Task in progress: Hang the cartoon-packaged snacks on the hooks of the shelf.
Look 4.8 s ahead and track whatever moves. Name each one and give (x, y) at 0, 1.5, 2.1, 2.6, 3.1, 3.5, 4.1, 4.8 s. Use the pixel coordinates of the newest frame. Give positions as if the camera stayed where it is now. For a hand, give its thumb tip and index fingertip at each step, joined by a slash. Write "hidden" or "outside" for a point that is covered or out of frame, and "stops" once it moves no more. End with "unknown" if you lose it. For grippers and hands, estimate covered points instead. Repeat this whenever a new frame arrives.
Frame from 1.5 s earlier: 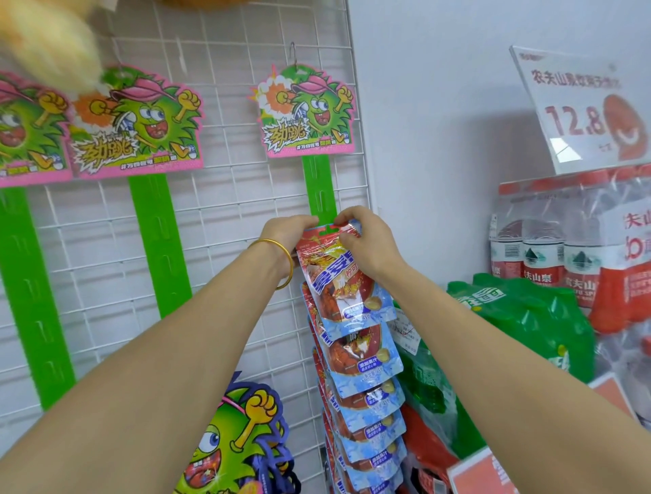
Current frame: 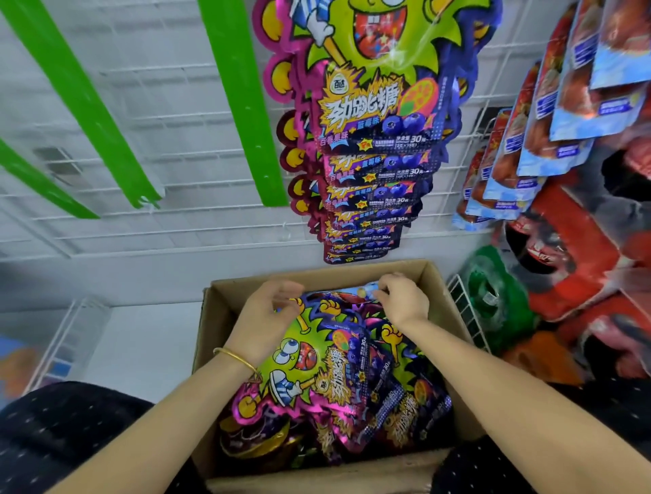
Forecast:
red and blue snack pouch: (366, 292) (444, 125) outside outside outside outside hidden hidden
pink and blue cartoon candy bag: (307, 365) (287, 374) stops
left hand: (296, 303)/(305, 290) outside outside unknown
right hand: (377, 286)/(385, 296) (509, 87)/(485, 134) outside unknown

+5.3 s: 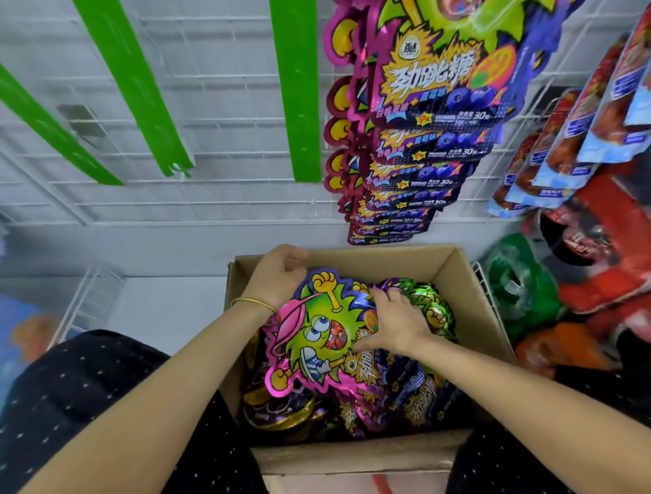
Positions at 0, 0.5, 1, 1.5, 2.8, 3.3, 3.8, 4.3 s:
pink and blue cartoon candy bag: (323, 338) (349, 317) (365, 283) outside outside (457, 49) stops
pink and blue cartoon candy bag: hidden (402, 397) (402, 397) (402, 397) (402, 397) (402, 397) (377, 331) (381, 336)
left hand: (299, 268)/(305, 254) (300, 277)/(286, 256) (316, 243)/(318, 237) outside outside (360, 143)/(374, 102) (315, 262)/(320, 245) (314, 265)/(322, 252)
right hand: (350, 345)/(371, 285) (384, 321)/(399, 294) (417, 284)/(427, 244) outside outside (447, 160)/(451, 141) (380, 323)/(399, 274) (379, 338)/(406, 276)

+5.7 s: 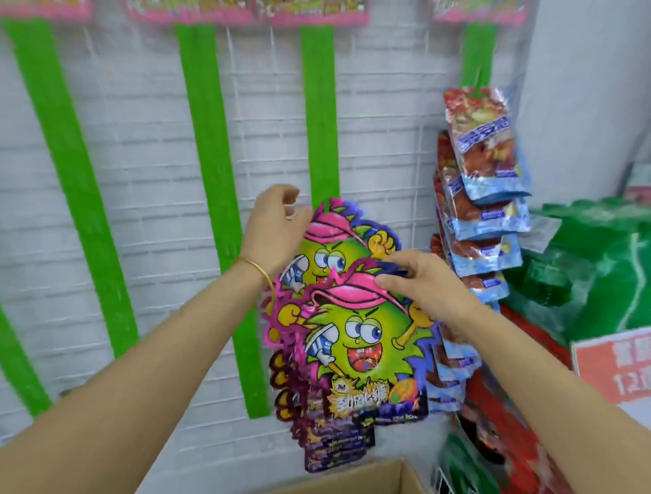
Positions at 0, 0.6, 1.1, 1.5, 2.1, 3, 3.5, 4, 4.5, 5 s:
pink and blue cartoon candy bag: (356, 341) (331, 229) (336, 225) (336, 237) (342, 306) stops
pink and blue cartoon candy bag: hidden hidden hidden hidden hidden outside outside (347, 368) (341, 215) (332, 190)
left hand: (311, 205)/(301, 190) (324, 131)/(318, 147) (322, 122)/(313, 145) (319, 122)/(313, 147) (292, 316)/(295, 285) outside/(280, 492) (308, 459)/(294, 472) (321, 267)/(319, 257) (310, 101)/(296, 97) (316, 87)/(308, 102)
right hand: (374, 279)/(369, 270) (331, 148)/(337, 154) (332, 130)/(339, 131) (333, 151)/(343, 154) (354, 293)/(356, 279) outside (349, 451)/(345, 428) (366, 303)/(363, 282) (362, 144)/(359, 139) (333, 98)/(341, 100)

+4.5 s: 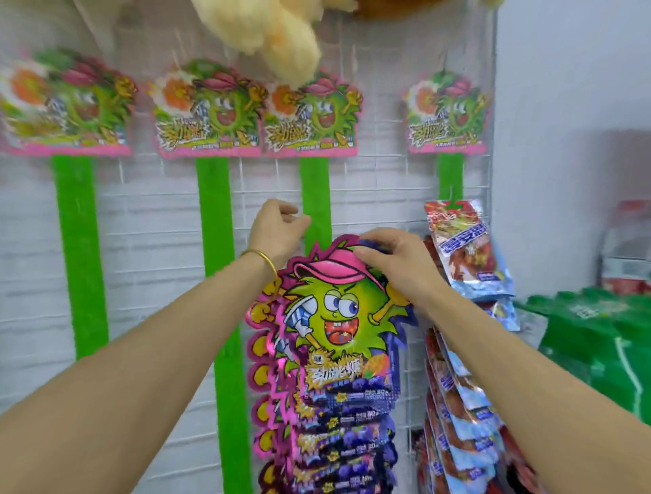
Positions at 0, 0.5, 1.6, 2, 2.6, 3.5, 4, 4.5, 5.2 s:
pink and blue cartoon candy bag: (337, 318) (328, 292) (331, 384) (331, 384) (331, 384) (331, 384) (331, 384) (331, 384) hidden
pink and blue cartoon candy bag: outside outside outside outside outside (343, 327) (329, 257) (328, 267) (322, 268)
left hand: (308, 216)/(296, 210) (313, 205)/(307, 219) outside outside outside (303, 210)/(293, 198) (313, 171)/(313, 188) (309, 171)/(307, 186) (266, 397)/(270, 359)
right hand: (355, 254)/(353, 250) (329, 214)/(336, 214) outside outside outside (360, 266)/(366, 274) (329, 181)/(335, 187) (327, 190)/(337, 194) (330, 357)/(332, 338)

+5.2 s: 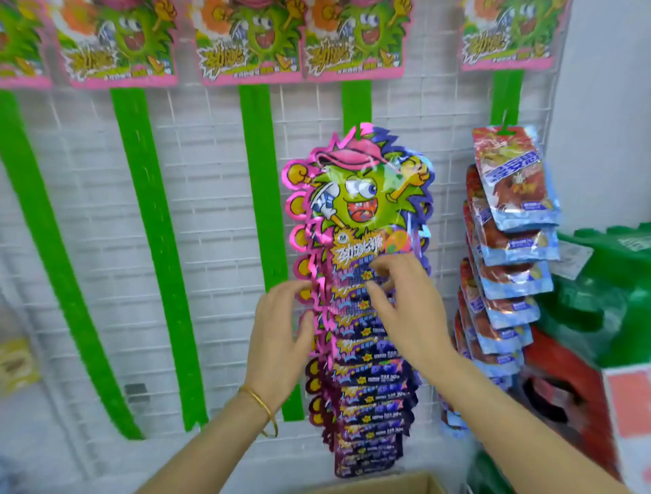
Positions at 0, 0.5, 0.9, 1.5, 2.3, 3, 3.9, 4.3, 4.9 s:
purple and green cartoon candy bag: outside outside outside outside (289, 469) (282, 465) (276, 478) (266, 482) (266, 482)
open cardboard box: (392, 485) outside outside outside outside stops
left hand: (312, 311)/(314, 282) outside outside outside (291, 390)/(280, 374) (282, 406)/(277, 403) (282, 406)/(265, 431) (278, 420)/(278, 420) (279, 408)/(277, 394)
right hand: (367, 281)/(370, 265) outside outside outside (306, 428)/(306, 428) (298, 430)/(301, 428) (287, 438)/(301, 440) (294, 468)/(300, 451) outside

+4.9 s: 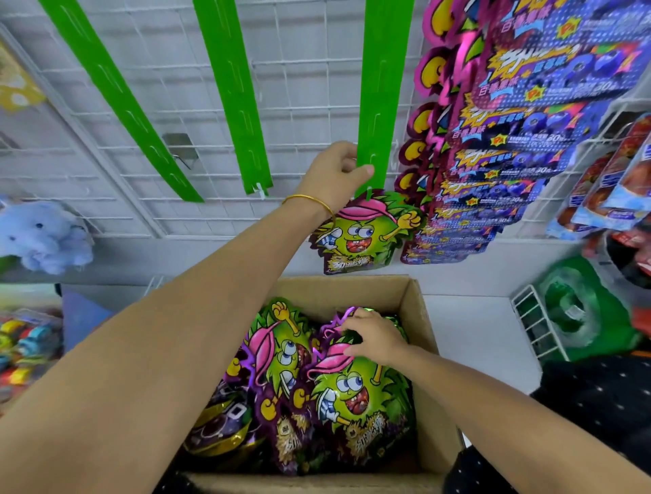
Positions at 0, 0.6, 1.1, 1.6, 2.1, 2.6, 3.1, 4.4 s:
purple and green cartoon candy bag: (355, 395) (375, 293) (395, 212) (387, 223) (372, 227) (372, 227) (372, 227) hidden
purple and green cartoon candy bag: hidden (367, 394) (367, 394) (367, 394) (367, 394) (363, 406) (406, 296) (384, 205)
left hand: (370, 162)/(363, 149) (380, 141)/(364, 169) (383, 130)/(380, 152) (376, 133)/(369, 163) (370, 144)/(360, 172) (367, 148)/(358, 176) (382, 100)/(365, 127) (384, 89)/(372, 95)
right hand: (343, 348)/(340, 324) (388, 248)/(385, 239) (402, 151)/(407, 142) (391, 167)/(401, 159) (366, 275)/(365, 268) (359, 358)/(359, 350) (402, 244)/(399, 242) (393, 148)/(412, 136)

